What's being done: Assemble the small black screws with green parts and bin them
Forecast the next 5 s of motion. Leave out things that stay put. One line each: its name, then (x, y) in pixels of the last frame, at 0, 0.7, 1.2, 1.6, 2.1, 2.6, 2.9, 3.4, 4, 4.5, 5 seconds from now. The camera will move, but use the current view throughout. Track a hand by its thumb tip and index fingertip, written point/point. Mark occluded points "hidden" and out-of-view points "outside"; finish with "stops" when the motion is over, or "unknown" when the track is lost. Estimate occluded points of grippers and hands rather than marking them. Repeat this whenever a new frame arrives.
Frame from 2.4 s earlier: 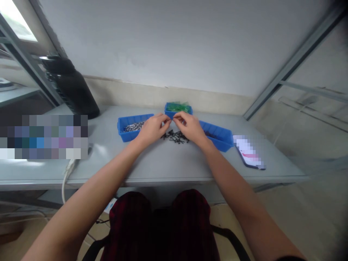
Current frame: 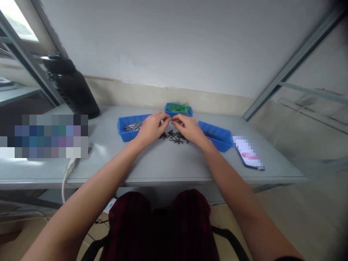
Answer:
left hand: (169, 120)/(170, 123) (173, 127)/(174, 129) (175, 138)/(174, 139) (171, 137)/(171, 138) (171, 134)/(172, 136) (172, 124)/(174, 123) (173, 124)/(175, 122) (174, 126)/(174, 125) (175, 129)/(177, 130) (174, 123)/(174, 124) (174, 124)/(175, 125)
right hand: (172, 123)/(170, 123) (176, 122)/(174, 122) (208, 126)/(206, 126) (195, 119)/(192, 114) (181, 125)/(177, 125) (179, 126)/(175, 123) (178, 126)/(177, 127) stops

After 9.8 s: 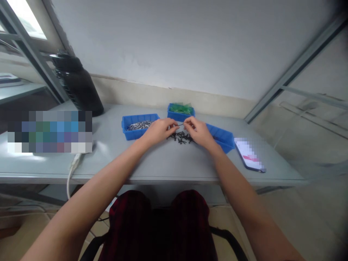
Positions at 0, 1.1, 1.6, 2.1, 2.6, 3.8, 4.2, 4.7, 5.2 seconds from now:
left hand: (177, 128)/(178, 128) (177, 128)/(177, 128) (177, 125)/(178, 125) (178, 130)/(179, 130) (175, 139)/(174, 139) (172, 122)/(173, 121) (173, 123)/(173, 123) stops
right hand: (184, 124)/(183, 126) (184, 124)/(183, 126) (182, 125)/(181, 129) (183, 124)/(183, 126) (213, 126)/(212, 128) (176, 124)/(171, 121) (175, 122)/(173, 124) stops

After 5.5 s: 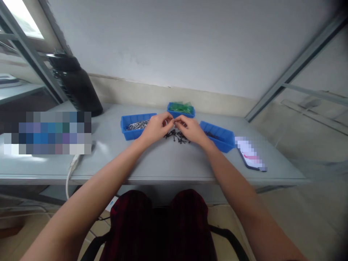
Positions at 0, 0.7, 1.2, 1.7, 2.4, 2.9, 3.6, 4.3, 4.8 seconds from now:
right hand: (174, 123)/(172, 124) (175, 123)/(172, 125) (175, 123)/(173, 124) (178, 118)/(176, 119) (177, 119)/(175, 120) (177, 120)/(175, 121) (179, 117)/(178, 119) stops

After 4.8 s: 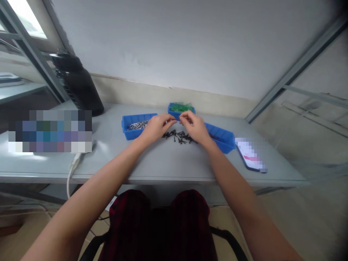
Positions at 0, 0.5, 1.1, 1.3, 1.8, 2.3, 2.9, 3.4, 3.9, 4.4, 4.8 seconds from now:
small black screw: (178, 120) (176, 120) (192, 127) hidden hidden hidden hidden hidden hidden hidden hidden
left hand: (175, 122)/(176, 123) (174, 119)/(176, 121) (181, 133)/(181, 134) (177, 138)/(177, 138) (172, 139)/(174, 142) (174, 138)/(174, 143) (169, 122)/(173, 120) (171, 120)/(174, 119) (174, 120)/(174, 121) stops
right hand: (180, 118)/(179, 120) (176, 124)/(174, 126) (197, 125)/(195, 127) (217, 125)/(215, 126) (182, 116)/(176, 114) (176, 122)/(172, 120) (178, 119)/(173, 118) (177, 120)/(175, 121) stops

